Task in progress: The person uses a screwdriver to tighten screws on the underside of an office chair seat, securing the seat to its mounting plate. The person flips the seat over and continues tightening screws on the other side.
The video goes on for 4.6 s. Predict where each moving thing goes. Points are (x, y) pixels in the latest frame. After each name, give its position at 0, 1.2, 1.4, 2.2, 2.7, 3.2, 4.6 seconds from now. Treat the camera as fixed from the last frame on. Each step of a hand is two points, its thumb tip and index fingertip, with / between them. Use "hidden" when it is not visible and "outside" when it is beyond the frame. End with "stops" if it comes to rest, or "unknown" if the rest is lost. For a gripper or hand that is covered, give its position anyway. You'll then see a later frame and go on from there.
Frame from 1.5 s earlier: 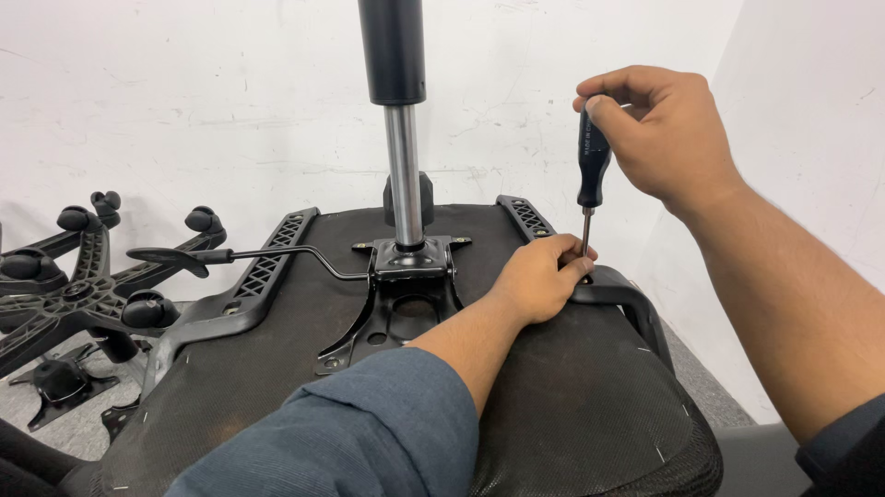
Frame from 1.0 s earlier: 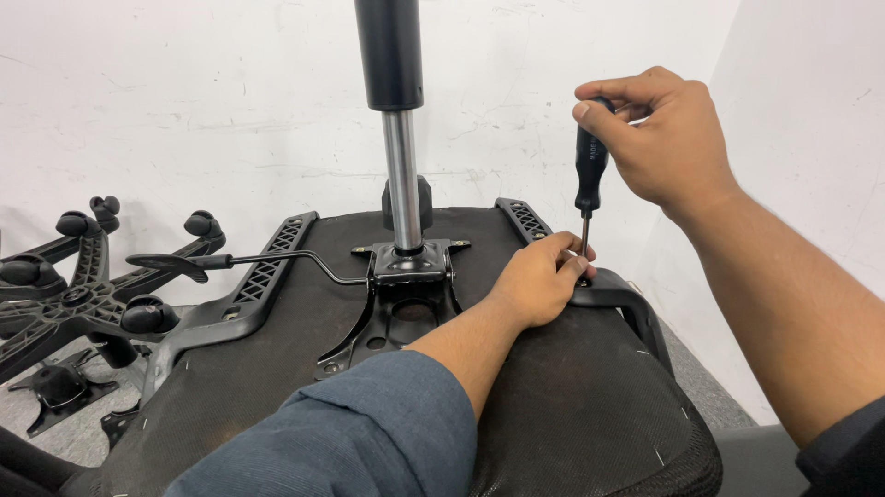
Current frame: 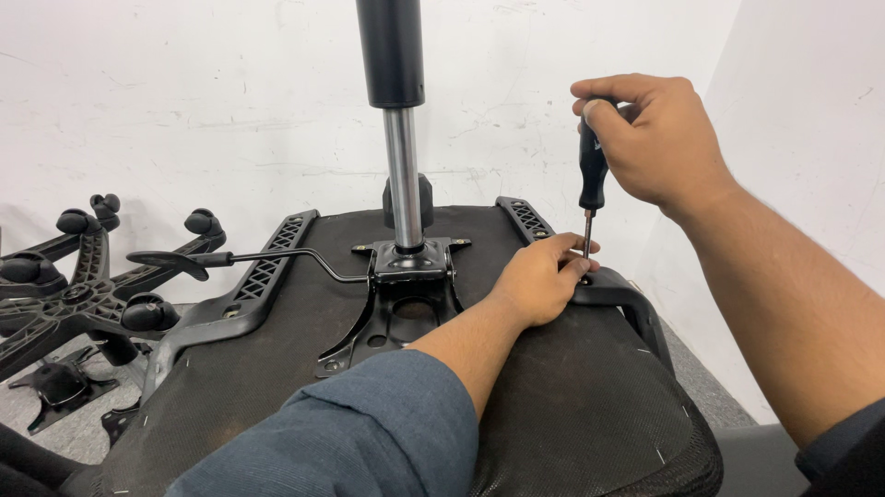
left hand: (587, 259)/(594, 249) (575, 255)/(590, 251) (580, 258)/(585, 254) (583, 252)/(596, 234) (580, 252)/(584, 250) (583, 253)/(594, 235) (588, 275)/(585, 267)
right hand: (598, 114)/(582, 103) (583, 109)/(586, 93) (601, 111)/(592, 96) (597, 108)/(574, 96) (588, 112)/(586, 98) (580, 116)/(581, 99) (602, 102)/(577, 90)

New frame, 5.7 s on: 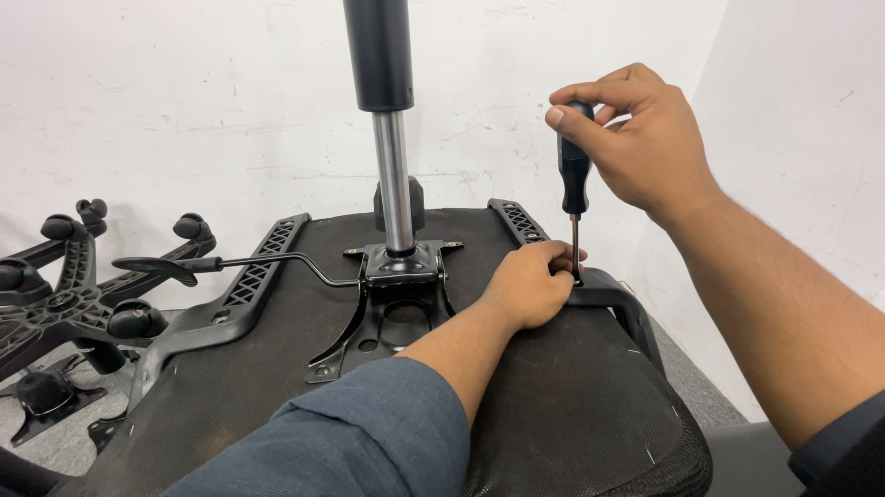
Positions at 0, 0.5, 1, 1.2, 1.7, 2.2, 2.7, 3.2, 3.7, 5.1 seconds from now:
left hand: (563, 274)/(583, 256) (578, 269)/(577, 264) (578, 271)/(570, 263) (572, 268)/(583, 255) (574, 266)/(580, 262) (575, 262)/(578, 259) (577, 262)/(574, 258) (581, 263)/(572, 263) (573, 261)/(581, 262) (568, 260)/(582, 257)
right hand: (556, 120)/(558, 112) (609, 103)/(578, 94) (608, 110)/(590, 88) (611, 104)/(578, 99) (569, 117)/(584, 99) (602, 109)/(577, 93) (596, 111)/(587, 98) (579, 117)/(581, 101) (604, 114)/(581, 103) (616, 105)/(592, 102)

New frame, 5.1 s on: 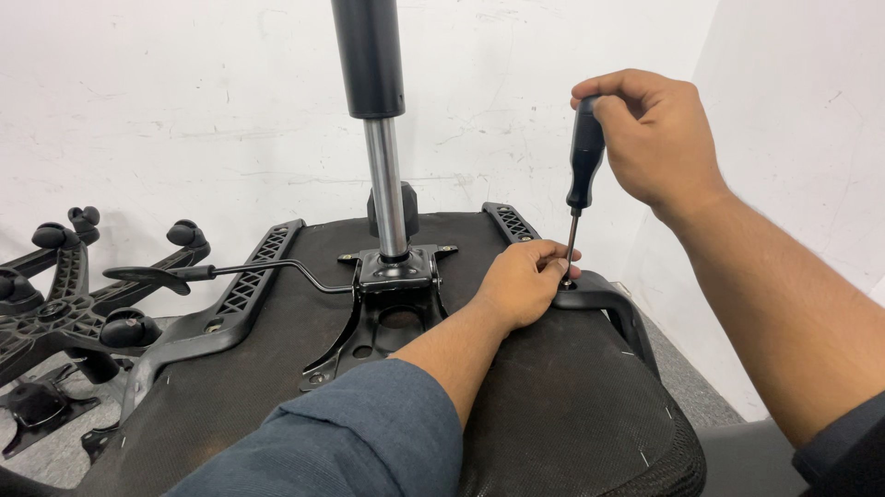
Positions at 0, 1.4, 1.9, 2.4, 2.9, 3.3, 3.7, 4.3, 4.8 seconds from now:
right hand: (603, 108)/(580, 106) (570, 112)/(569, 100) (600, 106)/(570, 96) (569, 109)/(565, 103) (571, 109)/(570, 102) (573, 117)/(580, 91) (582, 104)/(573, 87) (570, 119)/(572, 97) (562, 124)/(566, 101)

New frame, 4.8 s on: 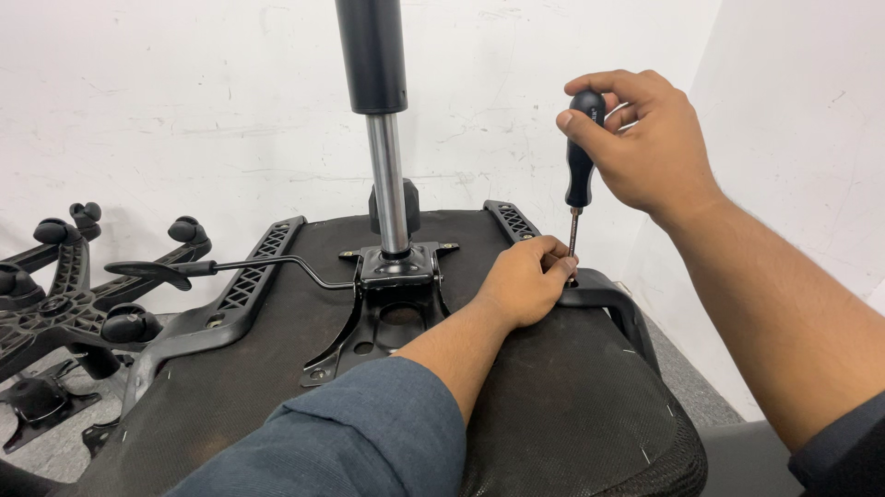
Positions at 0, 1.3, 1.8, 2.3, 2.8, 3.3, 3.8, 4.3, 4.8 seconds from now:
black-handled screwdriver: (578, 188) (582, 189) (582, 186) (583, 186) (579, 187) (660, 164) (637, 168) (569, 151) (475, 217)
metal screw: (573, 282) (574, 280) (574, 279) (573, 279) (572, 276) (572, 269) (571, 255) (508, 199) (390, 211)
left hand: (573, 261)/(569, 266) (578, 268)/(572, 267) (572, 278)/(574, 257) (577, 280)/(570, 266) (570, 280)/(575, 265) (583, 274)/(578, 273) (564, 255)/(559, 253) (508, 208)/(516, 202) (414, 216)/(390, 215)
right hand: (566, 121)/(570, 98) (568, 112)/(571, 95) (594, 100)/(567, 90) (594, 108)/(579, 80) (562, 135)/(573, 79) (683, 72)/(715, 76) (706, 141)/(691, 170) (601, 165)/(581, 172) (460, 216)/(429, 238)

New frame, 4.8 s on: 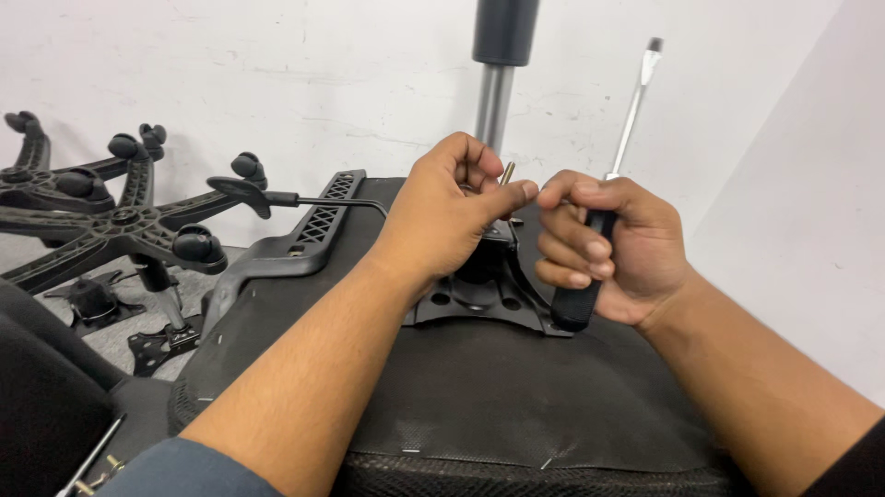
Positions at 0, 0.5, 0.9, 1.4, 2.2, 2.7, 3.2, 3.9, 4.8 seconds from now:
black-handled screwdriver: (608, 191) (384, 220) (316, 220) (279, 240) (349, 201) (380, 194) (327, 201) (99, 377) outside
metal screw: (506, 175) (311, 192) (219, 283) (140, 362) hidden hidden hidden hidden hidden
left hand: (532, 184)/(502, 181) (299, 172)/(324, 171) (215, 213)/(221, 216) (133, 372)/(137, 363) (198, 398)/(178, 401) (363, 176)/(357, 179) (328, 153)/(342, 173) (133, 333)/(149, 345) (179, 402)/(166, 391)
right hand: (589, 188)/(555, 205) (372, 178)/(332, 201) (292, 192)/(279, 205) (282, 254)/(253, 220) (351, 207)/(361, 229) (393, 207)/(393, 200) (354, 203)/(351, 210) (258, 209)/(315, 140) (350, 165)/(345, 181)

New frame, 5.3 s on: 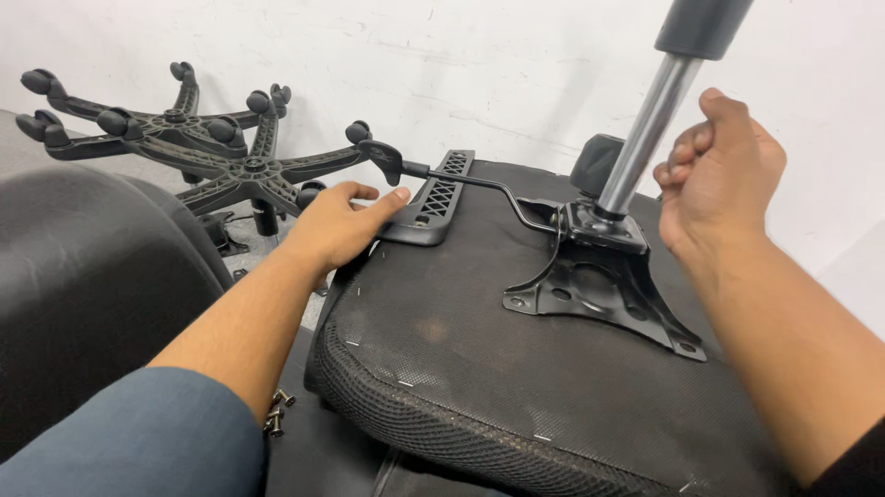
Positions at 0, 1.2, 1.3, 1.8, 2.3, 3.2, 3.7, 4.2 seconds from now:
black office chair seat with armrests and gas lift: (584, 304) (601, 315) (607, 319) (625, 323) (629, 320) (631, 321) (632, 335) (684, 237)
left hand: (401, 197)/(369, 203) (441, 233)/(411, 251) (444, 236)/(406, 255) (462, 244)/(418, 265) (469, 269)/(425, 262) (413, 186)/(404, 250) (443, 207)/(463, 224) (504, 105)/(508, 127)
right hand: (710, 90)/(715, 136) (616, 131)/(623, 162) (620, 134)/(625, 165) (629, 149)/(637, 175) (618, 170)/(622, 181) (634, 147)/(635, 182) (647, 137)/(646, 168) (764, 12)/(747, 48)

